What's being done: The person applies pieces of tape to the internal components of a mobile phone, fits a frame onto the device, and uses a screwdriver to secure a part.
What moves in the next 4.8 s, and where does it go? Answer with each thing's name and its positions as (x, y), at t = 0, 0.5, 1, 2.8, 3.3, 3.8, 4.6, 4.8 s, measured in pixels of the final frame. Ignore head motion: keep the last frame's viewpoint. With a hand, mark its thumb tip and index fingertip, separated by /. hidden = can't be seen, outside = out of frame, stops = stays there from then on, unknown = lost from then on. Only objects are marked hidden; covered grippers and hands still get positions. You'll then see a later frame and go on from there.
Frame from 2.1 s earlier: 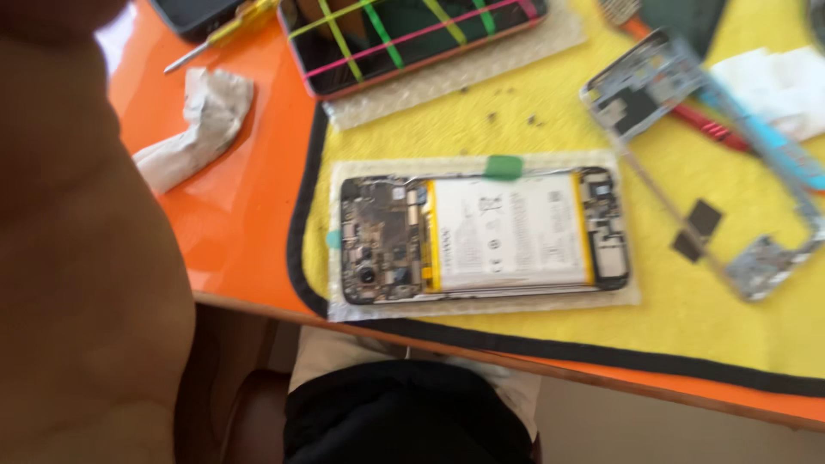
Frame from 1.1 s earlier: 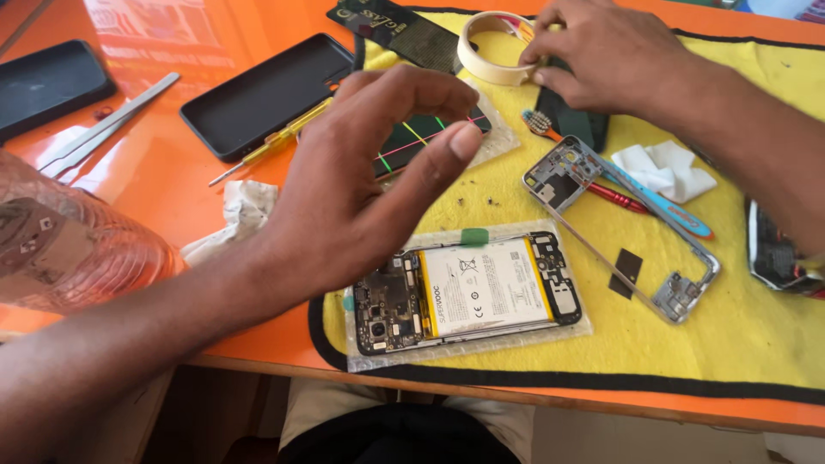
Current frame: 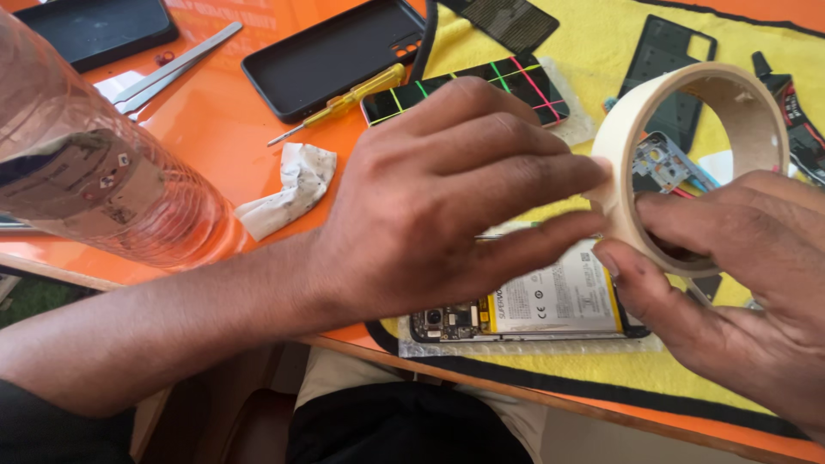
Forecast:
masking tape roll: hidden hidden hidden hidden (675, 193) (758, 202) (711, 108) (663, 101)
silver phone mid-frame: (690, 206) (690, 206) (690, 206) (690, 206) (690, 206) (690, 206) (690, 206) (706, 229)
left hand: (586, 217)/(592, 165) (588, 222)/(597, 165) (554, 144)/(544, 131) (575, 183)/(591, 144) (572, 214)/(575, 166) (558, 210)/(546, 199) (578, 165)/(561, 154) (565, 181)/(547, 165)
right hand: (603, 254)/(635, 204) (598, 254)/(629, 203) (636, 263)/(670, 224) unknown

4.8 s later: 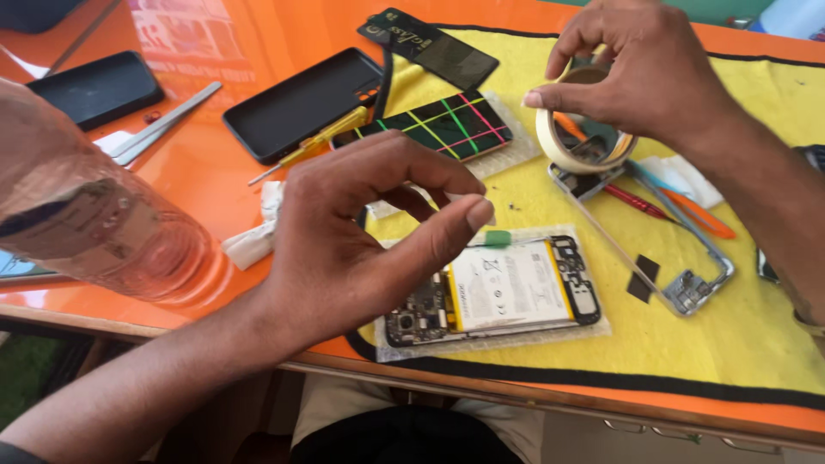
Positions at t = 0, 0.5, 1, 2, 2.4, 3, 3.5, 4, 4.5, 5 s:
masking tape roll: (586, 126) (562, 134) (551, 116) (551, 107) stops
small piece of masking tape: (462, 198) (484, 239) (480, 243) (521, 272) (534, 281) (522, 271) (518, 288) (538, 275) (577, 284) (514, 296)
silver phone mid-frame: (641, 235) (647, 217) (656, 188) (670, 142) stops
left hand: (482, 214)/(470, 200) (476, 253)/(458, 249) (475, 258)/(458, 253) (492, 240)/(468, 239) (512, 281)/(496, 280) (494, 284)/(494, 279) (500, 300)/(500, 287) (507, 291)/(518, 278) (446, 245)/(461, 196) (486, 312)/(478, 299)
right hand: (532, 106)/(566, 82) (513, 118)/(525, 103) (571, 149)/(537, 123) (555, 171)/(556, 104) (549, 304)/(540, 283) (581, 337)/(553, 274) (536, 290)/(539, 267) (552, 290)/(571, 272) (564, 312)/(576, 283) (548, 292)/(525, 251)

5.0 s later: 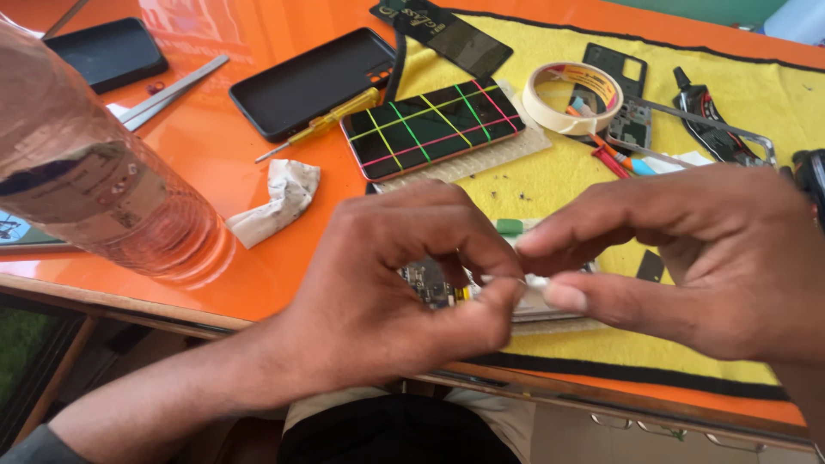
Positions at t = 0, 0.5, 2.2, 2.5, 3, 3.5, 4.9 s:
small piece of masking tape: (534, 282) (530, 251) (654, 226) (601, 248) (487, 240) (451, 230) (454, 253)
left hand: (508, 295)/(500, 282) (512, 269)/(501, 247) (109, 290)/(90, 282) (125, 310)/(125, 279) (136, 285)/(113, 285) (411, 275)/(406, 244) (417, 270)/(428, 240)
right hand: (565, 281)/(545, 239) (546, 274)/(548, 235) (632, 229)/(638, 212) (605, 239)/(613, 222) (508, 242)/(506, 222) (459, 242)/(474, 231) (524, 288)/(492, 223)

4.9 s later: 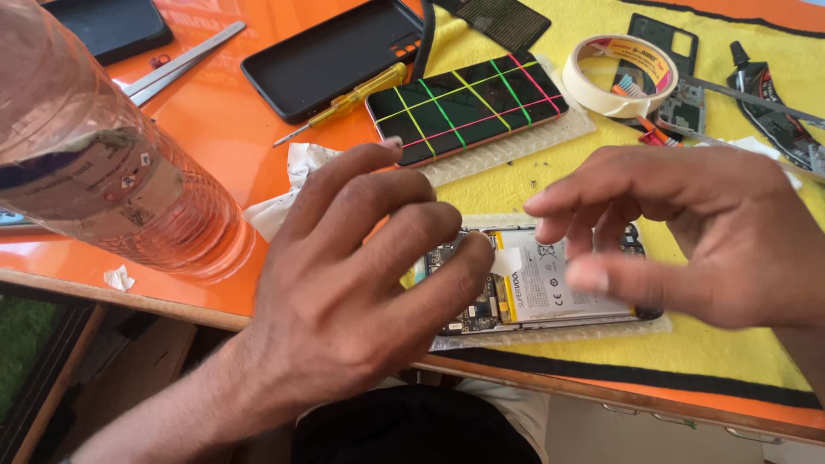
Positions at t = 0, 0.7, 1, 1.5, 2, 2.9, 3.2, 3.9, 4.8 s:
small piece of masking tape: (507, 260) (507, 214) (492, 227) (489, 231) (489, 235) (489, 240) (491, 241) (502, 239) (480, 236)
left hand: (459, 277)/(477, 245) (468, 247)/(480, 216) (443, 240)/(456, 205) (442, 265)/(466, 231) (450, 270)/(473, 235) (448, 270)/(470, 239) (448, 278)/(472, 237) (461, 269)/(476, 239) (435, 290)/(469, 250)
right hand: (576, 297)/(541, 220) (532, 223)/(514, 207) (518, 236)/(517, 216) (515, 244)/(513, 225) (511, 255)/(511, 232) (508, 257)/(510, 239) (514, 255)/(515, 235) (555, 276)/(507, 241) (549, 270)/(497, 229)

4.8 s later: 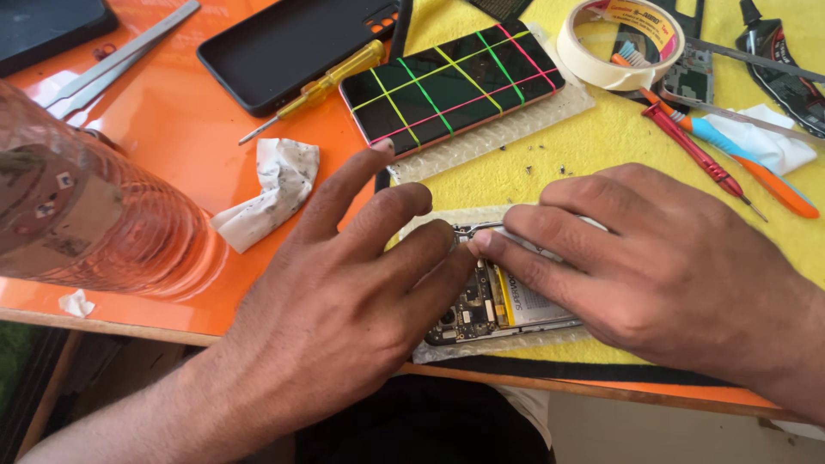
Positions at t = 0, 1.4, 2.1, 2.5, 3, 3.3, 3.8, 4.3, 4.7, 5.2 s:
masking tape roll: (621, 44) (621, 44) (621, 44) (628, 44) (750, 120) outside (779, 233) outside (811, 195) outside
small piece of masking tape: (472, 242) (486, 254) stops
left hand: (424, 306)/(460, 260) (387, 422)/(397, 403) (189, 332)/(171, 332) (297, 334)/(290, 330) (674, 269)/(674, 196) (667, 252)/(651, 225) (615, 298)/(596, 284) (581, 285)/(563, 212) (598, 239)/(593, 211) (616, 255)/(621, 243)
right hand: (549, 276)/(490, 234) (628, 240)/(541, 214) (773, 114)/(781, 52) (671, 99)/(656, 67) (675, 228)/(736, 174) (675, 263)/(737, 213) (676, 267)/(690, 205) (671, 259)/(665, 212) (650, 253)/(633, 199) (623, 239)/(635, 201)

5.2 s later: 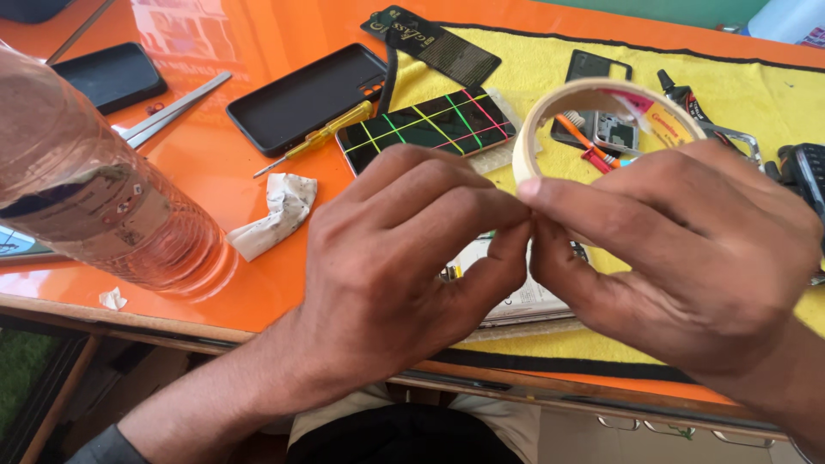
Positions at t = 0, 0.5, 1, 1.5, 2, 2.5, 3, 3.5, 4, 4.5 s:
masking tape roll: (611, 152) (672, 168) (576, 151) (561, 154) (548, 167) stops
small piece of masking tape: hidden hidden (413, 224) (426, 232) (442, 237) (568, 244) (576, 258) (561, 254) (552, 275) (538, 291)
left hand: (521, 221)/(512, 204) (521, 228)/(503, 201) (411, 235)/(391, 222) (419, 239)/(403, 225) (433, 244)/(418, 231) (574, 258)/(541, 233) (532, 286)/(507, 229) (541, 336)/(537, 276) (518, 327)/(526, 273) (509, 318)/(517, 282)
right hand: (540, 221)/(531, 184) (577, 265)/(588, 237) (569, 196)/(599, 174) (596, 213)/(589, 186) (628, 216)/(581, 171) (598, 264)/(598, 220) (604, 256)/(614, 243) (588, 267)/(594, 252) (573, 283)/(577, 268) (562, 308)/(561, 289)

